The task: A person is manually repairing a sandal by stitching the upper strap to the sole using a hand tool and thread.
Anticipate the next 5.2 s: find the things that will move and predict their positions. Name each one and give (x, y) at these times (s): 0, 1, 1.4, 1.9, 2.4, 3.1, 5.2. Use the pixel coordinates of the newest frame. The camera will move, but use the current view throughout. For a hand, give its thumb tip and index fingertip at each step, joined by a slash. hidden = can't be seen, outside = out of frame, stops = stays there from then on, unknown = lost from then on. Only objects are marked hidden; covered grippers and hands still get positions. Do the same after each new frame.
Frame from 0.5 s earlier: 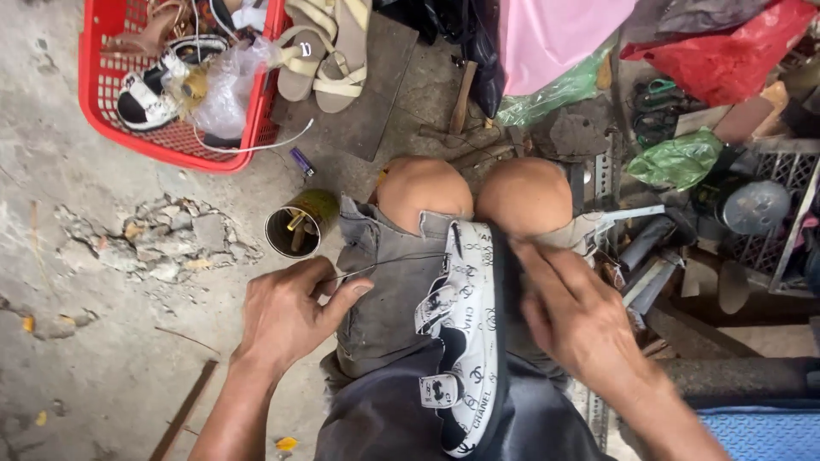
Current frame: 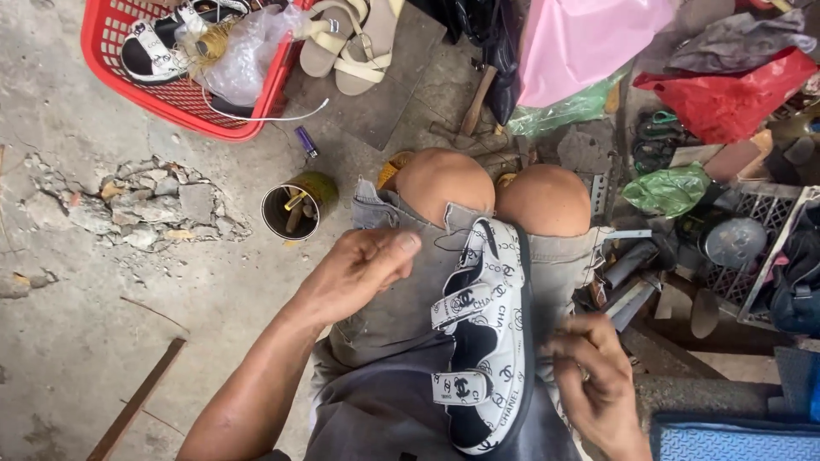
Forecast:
white patterned sandal with black sole: (484, 336) (536, 347) (569, 353) (550, 341) (564, 352) (489, 333) (598, 321)
thin metal stitching awl: (396, 267) (503, 286) (540, 266) (567, 267) (556, 268) (452, 258) (478, 294)
left hand: (415, 242)/(408, 282) (496, 273)/(495, 250) (519, 267)/(524, 249) (528, 253)/(534, 253) (526, 250)/(526, 255) (426, 251)/(434, 257) (429, 342)/(454, 305)
right hand: (562, 357)/(544, 356) (531, 391)/(585, 341) (542, 375)/(582, 328) (545, 315)/(563, 284) (571, 365)/(583, 330) (523, 366)/(564, 306) (547, 366)/(636, 289)

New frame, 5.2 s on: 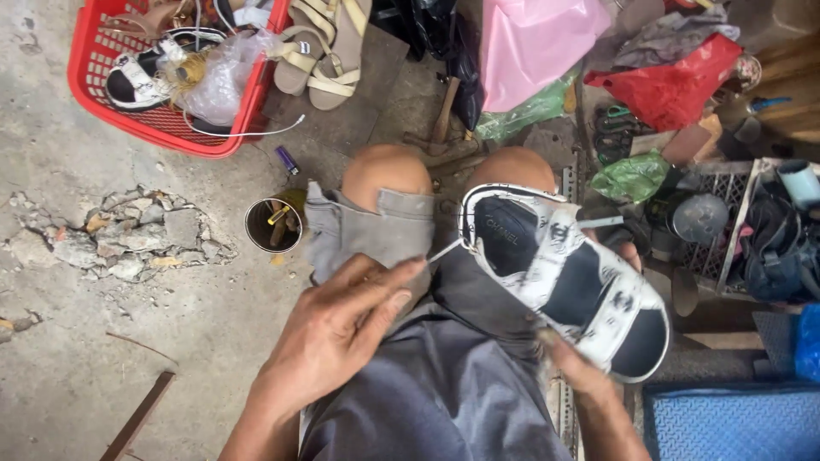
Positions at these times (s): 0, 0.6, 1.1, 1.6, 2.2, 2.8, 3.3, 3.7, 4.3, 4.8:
white patterned sandal with black sole: (564, 279) (572, 277) (574, 280) (464, 304) (467, 286) (417, 295) (421, 314) (433, 318) (446, 317) (434, 309)
thin metal stitching awl: (442, 252) hidden hidden hidden hidden hidden hidden hidden hidden (396, 248)
left hand: (400, 303)/(421, 264) (479, 280)/(503, 238) (488, 276)/(510, 236) (406, 246)/(426, 235) (419, 243)/(428, 239) (381, 239)/(400, 241) (396, 240)/(412, 246) (395, 246)/(427, 246) (419, 249)/(429, 256) (417, 259)/(369, 252)
right hand: (524, 332)/(595, 247) (594, 332)/(632, 252) (593, 332)/(632, 255) (503, 350)/(531, 305) (505, 345)/(497, 304) (480, 324)/(462, 311) (503, 281)/(497, 267) (495, 264)/(488, 249) (509, 273)/(475, 228) (487, 270)/(464, 229)

